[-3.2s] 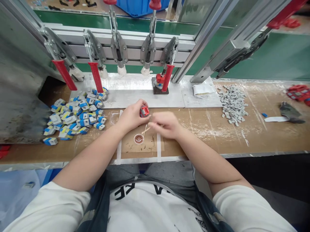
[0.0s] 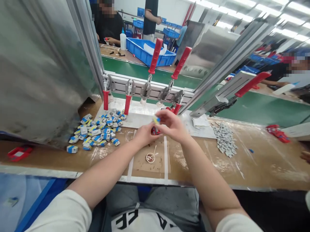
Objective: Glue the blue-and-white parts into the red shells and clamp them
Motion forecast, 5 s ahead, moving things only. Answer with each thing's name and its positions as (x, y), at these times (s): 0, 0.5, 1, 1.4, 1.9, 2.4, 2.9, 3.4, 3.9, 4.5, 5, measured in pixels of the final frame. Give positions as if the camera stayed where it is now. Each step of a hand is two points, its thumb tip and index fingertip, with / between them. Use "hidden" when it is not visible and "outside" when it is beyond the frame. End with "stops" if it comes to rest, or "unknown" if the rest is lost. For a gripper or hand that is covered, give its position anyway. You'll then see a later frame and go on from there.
red plastic shell: (155, 130) (156, 128) (156, 131) (158, 130) (203, 124) (204, 118) (203, 115) (202, 115) (202, 116) (205, 118) (204, 120)
blue-and-white part: (157, 120) (168, 127) (164, 131) (163, 131) hidden hidden hidden hidden hidden hidden hidden
red-handled plunger clamp: (253, 84) (253, 84) (253, 84) (253, 84) (253, 84) (253, 84) outside outside (247, 120) (222, 119) (217, 122)
left hand: (161, 133)/(158, 126) (161, 133)/(160, 123) (160, 136)/(160, 126) (158, 135)/(159, 126) (205, 128)/(209, 119) (213, 121)/(207, 117) (207, 120)/(203, 115) (207, 120)/(203, 116) (207, 122)/(202, 116) (208, 124)/(206, 118) (85, 159)/(83, 156)
right hand: (152, 127)/(151, 118) (168, 130)/(165, 122) (161, 138)/(161, 128) (160, 136)/(160, 128) (210, 124)/(203, 117) (203, 127)/(200, 123) (261, 77)/(254, 71) (265, 121)/(240, 131) (226, 121)/(222, 113) (212, 119)/(211, 116) (204, 132)/(203, 122)

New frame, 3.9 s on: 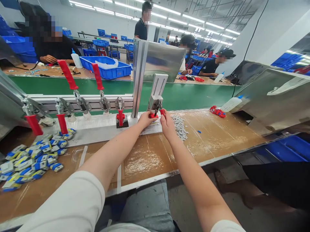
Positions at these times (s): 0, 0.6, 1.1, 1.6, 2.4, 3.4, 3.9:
red plastic shell: outside outside outside outside (108, 144) stops
thin glue stick: (99, 172) (99, 172) (99, 172) (100, 171) (102, 170) (109, 144) (108, 143)
red-handled plunger clamp: (163, 113) (160, 115) (158, 119) stops
left hand: (158, 120)/(154, 116) (157, 122)/(154, 117) outside outside (107, 150)/(107, 144) stops
right hand: (162, 116)/(161, 110) (156, 117)/(157, 114) (140, 132)/(140, 123) (94, 168)/(111, 163) (96, 170)/(109, 168) (109, 139)/(118, 144) (109, 138)/(118, 143)

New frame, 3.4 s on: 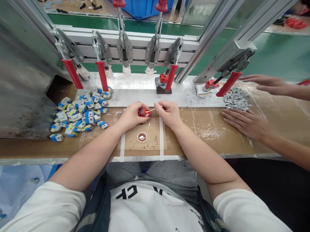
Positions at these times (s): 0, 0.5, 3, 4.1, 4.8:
red plastic shell: (144, 112) (144, 112) (100, 149) (150, 95) (154, 95)
thin glue stick: (152, 110) (151, 108) (142, 137) stops
left hand: (149, 118)/(148, 111) (148, 118)/(147, 111) (107, 146)/(96, 135) (153, 107)/(148, 94) (147, 94)/(151, 99)
right hand: (155, 104)/(164, 112) (155, 103)/(165, 111) (103, 107)/(105, 103) (160, 95)/(158, 88) (158, 99)/(156, 90)

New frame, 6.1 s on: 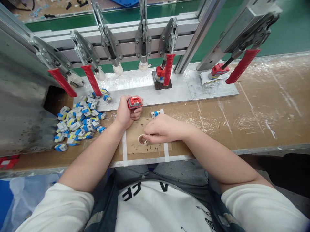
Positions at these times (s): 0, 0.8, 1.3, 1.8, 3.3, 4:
red plastic shell: (135, 102) (141, 109) (139, 104) (135, 102) (141, 109) (142, 106)
blue-and-white part: (155, 114) (155, 114) (155, 114) (155, 113) (148, 106) (146, 103)
thin glue stick: (145, 139) (151, 105) (145, 136) (142, 138) stops
left hand: (132, 90)/(139, 102) (142, 101)/(145, 107) (139, 98)/(143, 104) (132, 93)/(139, 101) (141, 97)/(146, 109) (141, 93)/(143, 112)
right hand: (143, 136)/(156, 139) (156, 100)/(167, 110) (143, 138)/(157, 138) (154, 119)/(153, 114) (151, 110)/(141, 103) (148, 108)/(140, 99)

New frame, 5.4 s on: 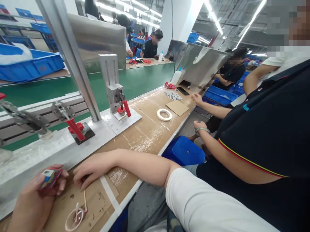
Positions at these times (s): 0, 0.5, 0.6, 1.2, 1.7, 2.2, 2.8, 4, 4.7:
red plastic shell: (50, 180) (47, 184) (47, 185) (42, 190) (36, 183) (51, 175) (48, 175) (43, 176) (70, 135)
blue-and-white part: (48, 175) (45, 178) (44, 179) (38, 185) (24, 187) (46, 178) (51, 177) (56, 179) hidden
red shell with blue-and-white insert: (77, 129) (77, 129) (77, 129) (77, 129) (77, 129) (77, 129) (77, 129) (95, 156) (102, 164)
red-handled toggle clamp: (76, 130) (76, 130) (76, 130) (76, 130) (76, 130) (72, 133) outside stops
right hand: (80, 189)/(86, 189) (87, 193)/(87, 194) unknown

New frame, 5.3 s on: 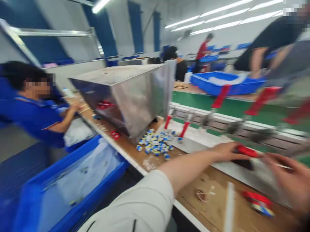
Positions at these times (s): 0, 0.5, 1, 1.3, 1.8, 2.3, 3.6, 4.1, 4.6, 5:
red plastic shell: outside outside outside outside outside outside outside (304, 168) outside outside
red shell with blue-and-white insert: (259, 203) (259, 203) (259, 203) (259, 203) (259, 203) (244, 189) hidden hidden hidden hidden
red-handled toggle clamp: (298, 114) outside (271, 142) (258, 142) (246, 141) (238, 144) stops

